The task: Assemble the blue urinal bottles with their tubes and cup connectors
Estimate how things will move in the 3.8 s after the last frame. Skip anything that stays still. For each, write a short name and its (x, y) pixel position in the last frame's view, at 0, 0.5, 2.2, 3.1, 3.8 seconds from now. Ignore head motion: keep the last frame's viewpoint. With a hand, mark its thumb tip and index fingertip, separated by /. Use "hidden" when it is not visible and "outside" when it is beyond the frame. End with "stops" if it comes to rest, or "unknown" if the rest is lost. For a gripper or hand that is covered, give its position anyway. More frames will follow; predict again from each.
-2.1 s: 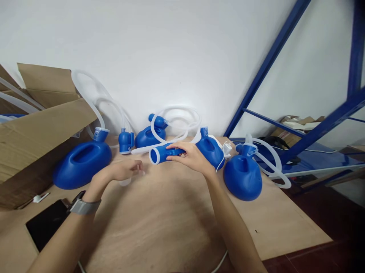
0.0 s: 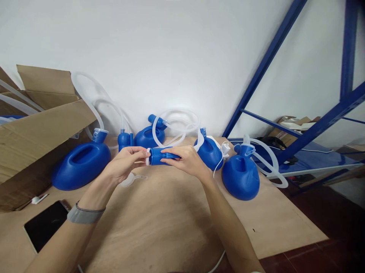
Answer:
blue cup connector: (165, 156) (166, 155) (143, 193) (133, 156) (129, 152)
white plastic ring: (148, 156) (149, 155) hidden (139, 178) (139, 178)
coiled white corrugated tube: (182, 136) (183, 135) (180, 144) (176, 139) (173, 139)
left hand: (156, 153)/(150, 155) (156, 154)/(151, 146) unknown
right hand: (161, 160)/(158, 154) (162, 160)/(159, 153) (154, 200)/(145, 200) (158, 156)/(151, 157) (162, 150)/(159, 152)

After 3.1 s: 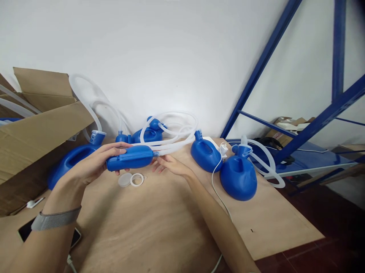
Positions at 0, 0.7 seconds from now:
right hand: (156, 158)/(150, 159) (161, 152)/(158, 154)

